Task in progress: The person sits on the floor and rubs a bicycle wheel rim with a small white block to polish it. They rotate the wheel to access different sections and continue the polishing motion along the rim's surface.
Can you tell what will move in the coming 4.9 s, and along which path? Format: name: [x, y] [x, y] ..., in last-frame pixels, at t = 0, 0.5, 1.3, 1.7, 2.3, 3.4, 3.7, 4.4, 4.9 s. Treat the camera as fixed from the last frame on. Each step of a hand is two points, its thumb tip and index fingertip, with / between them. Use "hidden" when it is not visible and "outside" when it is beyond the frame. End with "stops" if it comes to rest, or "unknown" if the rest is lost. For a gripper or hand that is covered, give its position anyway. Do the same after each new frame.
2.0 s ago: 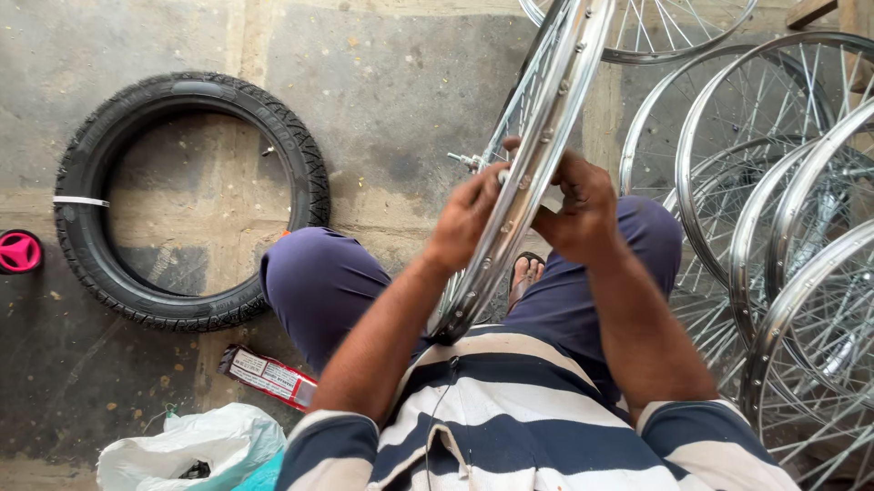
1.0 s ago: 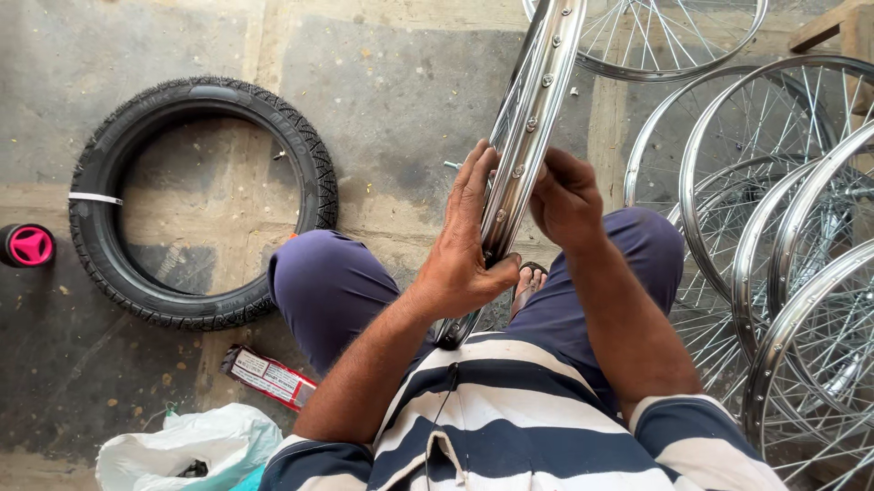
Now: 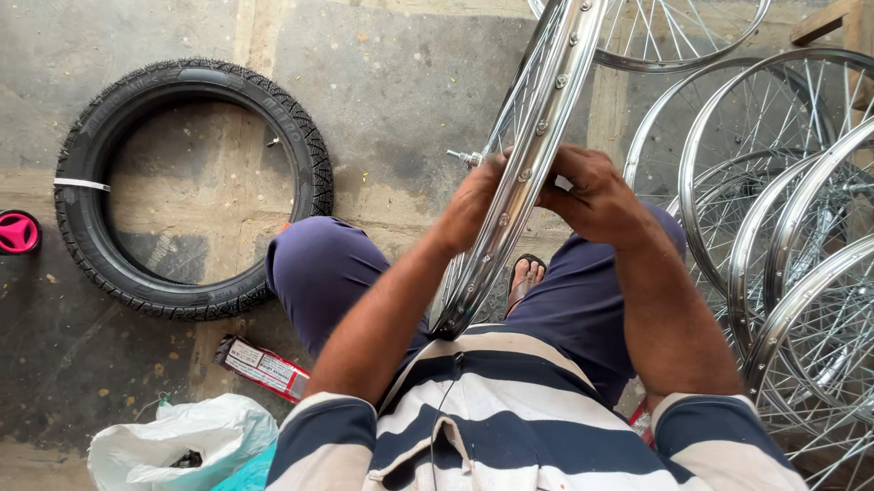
left hand: [493, 158]/[533, 171] [504, 286]/[485, 177] [519, 254]/[484, 132] [491, 174]/[503, 130] [509, 169]/[535, 162] [495, 179]/[520, 162] [499, 178]/[524, 171] [498, 180]/[522, 170] [502, 173]/[525, 168]
right hand: [524, 196]/[519, 167] [529, 162]/[541, 155] [535, 166]/[530, 117] [522, 172]/[542, 132] [525, 192]/[530, 154] [513, 171]/[528, 150] [517, 208]/[516, 165] [527, 179]/[521, 147] [509, 187]/[519, 152]

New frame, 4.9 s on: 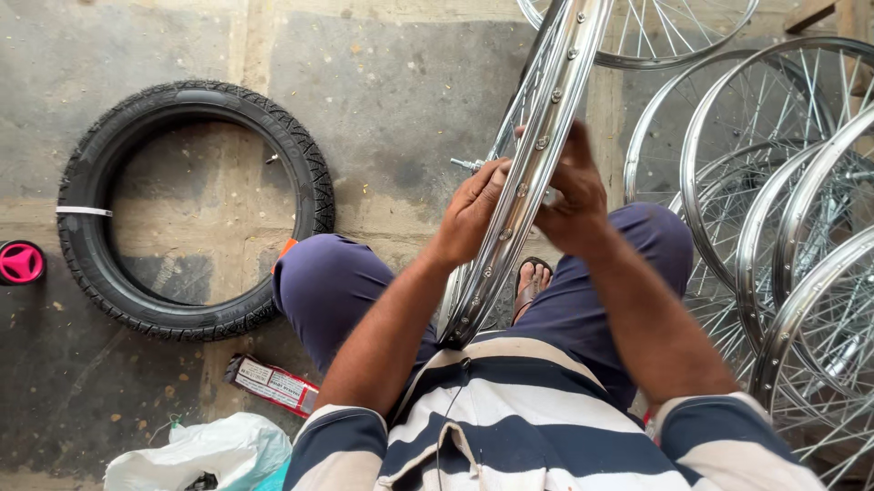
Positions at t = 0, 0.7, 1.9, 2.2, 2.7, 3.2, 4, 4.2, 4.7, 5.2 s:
small silvery-white block tool: [550, 196] hidden [544, 171] [543, 167] [548, 146] [550, 163] [552, 191] [547, 197] stops
left hand: [496, 172]/[519, 165] [482, 227]/[486, 180] [505, 264]/[473, 156] [516, 267]/[469, 157] [510, 239]/[475, 115] [505, 197]/[465, 114] [495, 183]/[521, 166] [500, 169]/[522, 164] [495, 180]/[519, 177] [494, 177]/[514, 172]
right hand: [503, 186]/[510, 150] [536, 183]/[531, 155] [504, 173]/[522, 151] [545, 166]/[518, 138] [532, 169]/[548, 132] [525, 185]/[519, 141] [505, 188]/[516, 149] [500, 197]/[510, 157] [507, 194]/[515, 158] [498, 201]/[506, 161]

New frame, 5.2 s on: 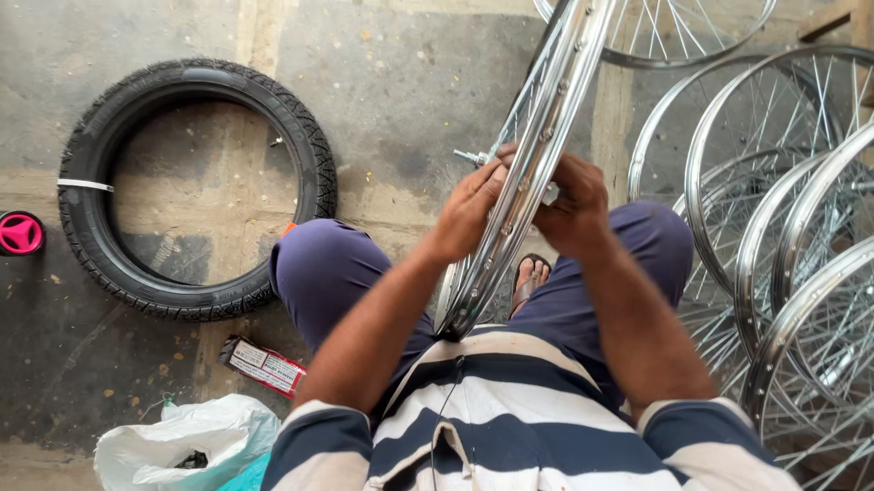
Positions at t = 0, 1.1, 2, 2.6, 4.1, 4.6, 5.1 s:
chrome spoked bicycle wheel: [520, 165] [513, 161] [514, 152] [518, 150] [523, 154] [517, 148] [508, 145]
small silvery-white block tool: [549, 194] [538, 190] [528, 197] hidden hidden hidden [530, 175]
left hand: [500, 168]/[520, 165] [486, 163]/[516, 163] [480, 175]/[486, 123] [506, 254]/[483, 158] [516, 261]/[470, 160] [504, 265]/[478, 170] [494, 264]/[477, 165]
right hand: [502, 192]/[513, 152] [504, 199]/[499, 160] [499, 188]/[511, 162] [538, 159]/[520, 140] [537, 184]/[510, 147] [529, 152]/[548, 113] [519, 200]/[538, 167]

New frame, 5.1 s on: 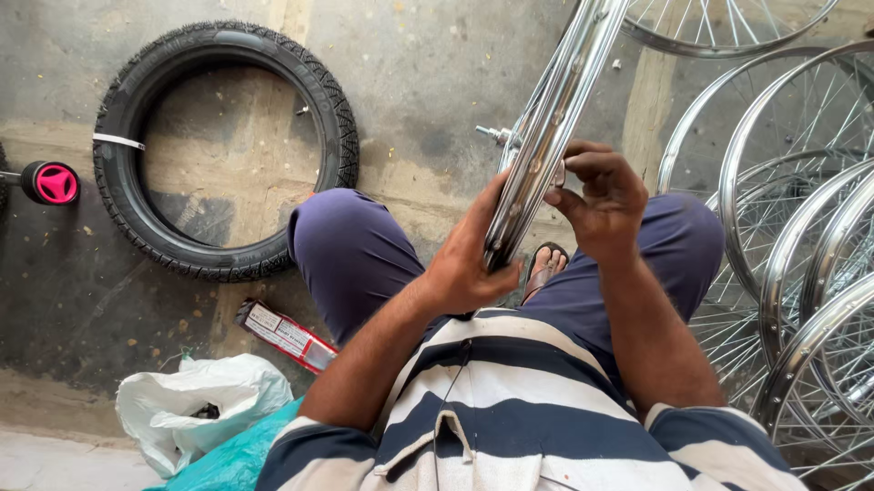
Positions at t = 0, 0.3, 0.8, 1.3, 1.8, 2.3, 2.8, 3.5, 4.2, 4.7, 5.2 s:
chrome spoked bicycle wheel: [541, 142] [546, 152] [546, 149] [554, 157] [553, 162] [562, 151] [621, 121] [551, 154] [547, 153] [538, 156] [538, 122]
small silvery-white block tool: [561, 175] [564, 189] [558, 196] [604, 147] hidden hidden hidden hidden hidden hidden hidden
left hand: [517, 262]/[508, 160] [522, 251]/[523, 143] [530, 254]/[513, 144] [526, 247]/[521, 163] [576, 167]/[568, 121] [513, 130]/[502, 136] [534, 121]/[527, 110] [500, 133]/[495, 151] [495, 136]/[493, 151] [492, 137]/[488, 154] [593, 195]/[542, 104]
right hand: [548, 199]/[570, 166] [543, 207]/[545, 179] [523, 212]/[526, 168] [620, 146]/[615, 142] [578, 139]/[577, 152] [584, 138]/[574, 141] [617, 126]/[626, 118] [597, 128]/[572, 143] [584, 150]/[559, 158] [566, 148]/[550, 154] [546, 135]/[539, 144]

